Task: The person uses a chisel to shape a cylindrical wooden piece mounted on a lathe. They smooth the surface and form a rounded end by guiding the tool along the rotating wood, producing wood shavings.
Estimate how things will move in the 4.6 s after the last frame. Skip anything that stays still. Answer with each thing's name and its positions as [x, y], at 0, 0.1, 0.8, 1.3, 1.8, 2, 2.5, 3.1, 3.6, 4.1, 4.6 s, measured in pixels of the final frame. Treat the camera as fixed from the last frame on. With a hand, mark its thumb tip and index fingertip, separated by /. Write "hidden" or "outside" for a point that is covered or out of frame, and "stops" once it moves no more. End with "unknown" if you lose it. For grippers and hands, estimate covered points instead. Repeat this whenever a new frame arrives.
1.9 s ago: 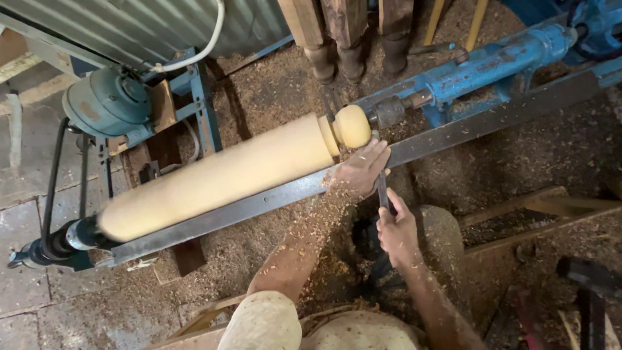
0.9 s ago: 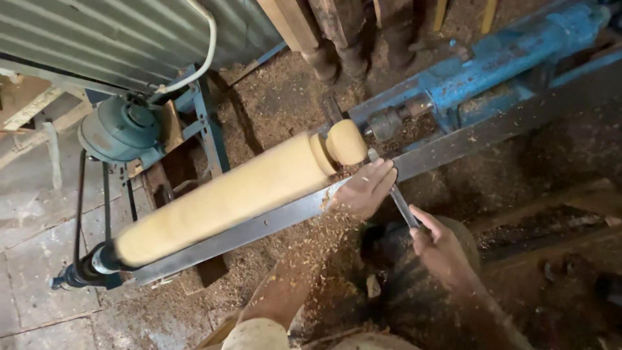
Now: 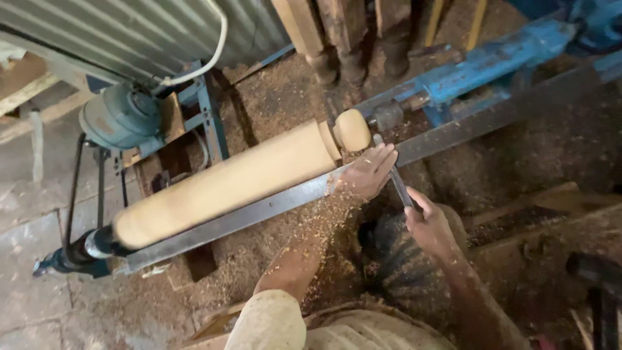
narrow flat steel chisel: [399, 185] [413, 197] outside [492, 344] stops
wide-bladed chisel with handle: hidden hidden hidden hidden [527, 308] [472, 238] [427, 151] [425, 152] [420, 165] [410, 186] [401, 191]
left hand: [389, 177]/[393, 154] [387, 181]/[392, 157] [365, 278]/[355, 263] [384, 294]/[383, 276] [438, 190]/[420, 157] [434, 263]/[430, 264] [391, 179]/[404, 154] [391, 172]/[402, 149] [389, 173]/[395, 152] [383, 177]/[387, 162] [382, 181]/[386, 168]
right hand: [407, 212]/[405, 191] [420, 223]/[422, 201] outside outside/[522, 337] [508, 344]/[513, 326] [482, 274]/[499, 255] [451, 169]/[464, 166] [454, 167]/[467, 163] [445, 188]/[460, 184] [423, 215]/[441, 211] [409, 224]/[429, 219]

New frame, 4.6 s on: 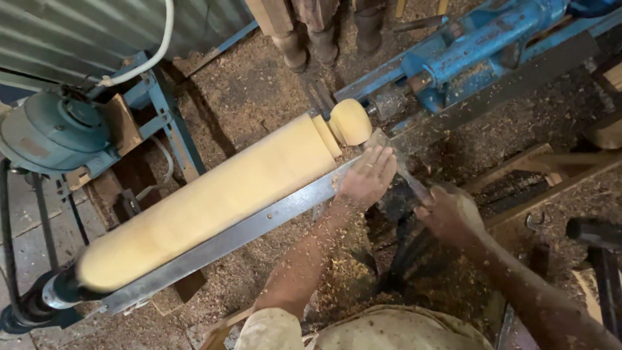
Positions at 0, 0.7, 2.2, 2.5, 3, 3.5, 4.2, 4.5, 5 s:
wide-bladed chisel with handle: [408, 178] [398, 188] [367, 208] [367, 208] [367, 206] [368, 208] [369, 205] [369, 210] [378, 208]
left hand: [389, 171]/[392, 157] [378, 177]/[384, 161] [362, 200]/[372, 175] [364, 196]/[373, 174] [365, 195]/[374, 173] [363, 196]/[373, 173] [365, 195]/[373, 175] [366, 194]/[374, 174] [370, 192]/[376, 175]
right hand: [418, 210]/[436, 202] [397, 221]/[415, 216] [358, 224]/[365, 208] [357, 224]/[359, 210] [357, 224]/[359, 211] [358, 223]/[358, 214] [359, 221]/[357, 215] [362, 224]/[360, 217] [376, 227]/[373, 223]

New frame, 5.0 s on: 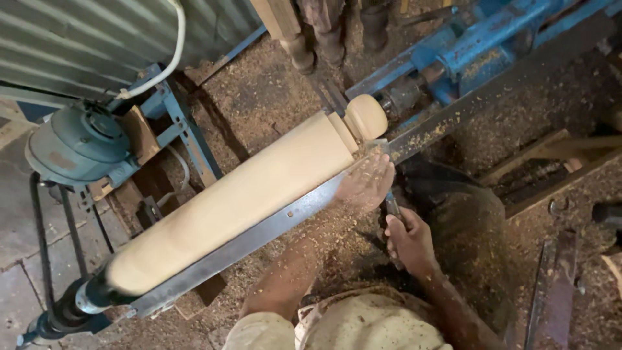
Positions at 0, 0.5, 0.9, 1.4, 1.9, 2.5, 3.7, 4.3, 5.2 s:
wide-bladed chisel with handle: [391, 198] [402, 193] [411, 186] [408, 186] [404, 186] [394, 188] [388, 195] [383, 197] [414, 184]
left hand: [382, 183]/[388, 164] [391, 179]/[396, 161] [386, 181]/[401, 158] unknown
right hand: [390, 218]/[386, 214] [407, 213]/[401, 209] [419, 208]/[415, 196] [414, 213]/[415, 188] [407, 212]/[408, 186] [393, 214]/[399, 190] [381, 214]/[386, 194] [373, 215]/[383, 195] [424, 214]/[420, 190]

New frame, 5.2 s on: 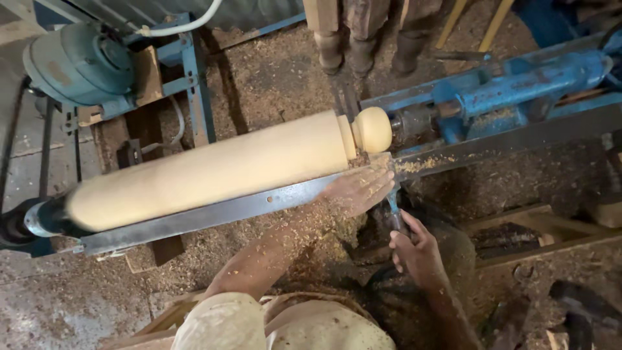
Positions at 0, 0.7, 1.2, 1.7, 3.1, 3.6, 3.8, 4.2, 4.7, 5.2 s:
wide-bladed chisel with handle: [394, 205] [415, 195] [419, 202] [382, 208] [380, 203] [382, 202] [383, 205] [381, 203] [381, 203] [382, 210]
right hand: [394, 235]/[397, 212] [420, 227]/[420, 201] [421, 234]/[423, 211] [388, 236]/[389, 212] [389, 232]/[391, 208] stops

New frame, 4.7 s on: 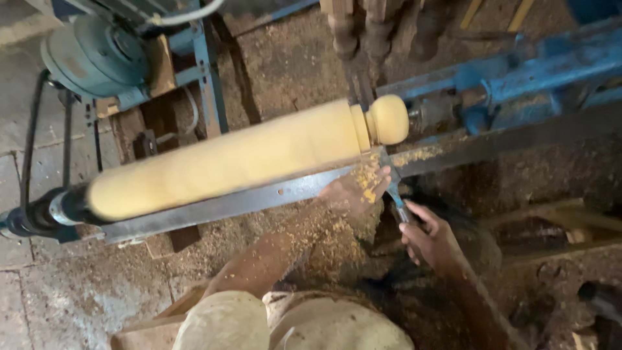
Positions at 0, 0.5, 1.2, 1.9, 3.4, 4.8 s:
narrow flat steel chisel: hidden hidden hidden hidden [404, 223] [371, 216]
wide-bladed chisel with handle: [398, 200] [398, 207] [424, 210] outside outside outside
left hand: [337, 189]/[370, 167] [357, 169]/[383, 167] [402, 290]/[405, 259] [367, 302]/[374, 278] [367, 261]/[381, 246] [370, 199]/[384, 180]
right hand: [403, 227]/[407, 201] [403, 228]/[406, 202] [428, 231]/[431, 210] outside/[453, 348] [413, 271]/[405, 263] [365, 236]/[376, 213]

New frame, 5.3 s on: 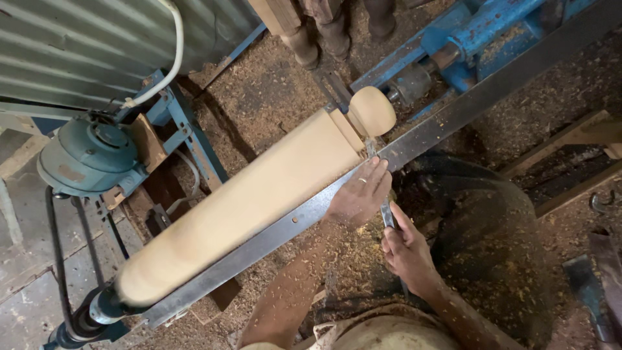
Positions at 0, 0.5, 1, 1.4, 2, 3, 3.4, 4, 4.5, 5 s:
narrow flat steel chisel: [387, 212] [389, 215] [414, 201] [430, 199] [435, 183] [425, 195] [478, 193] [416, 217] [414, 215] [412, 212]
left hand: [381, 194]/[387, 172] [381, 196]/[387, 174] [382, 197]/[401, 174] [389, 201]/[410, 177] [396, 192]/[410, 166] [397, 193]/[404, 172] [477, 213]/[467, 205] [383, 199]/[397, 177] [384, 195]/[391, 174] [382, 194]/[390, 171]
right hand: [387, 233]/[391, 206] [387, 234]/[389, 205] [424, 227]/[415, 214] [448, 219]/[444, 220] [456, 200]/[442, 178] [441, 209]/[432, 187] [487, 229]/[495, 213] [436, 244]/[435, 249] [433, 242]/[424, 216] [429, 240]/[423, 213]

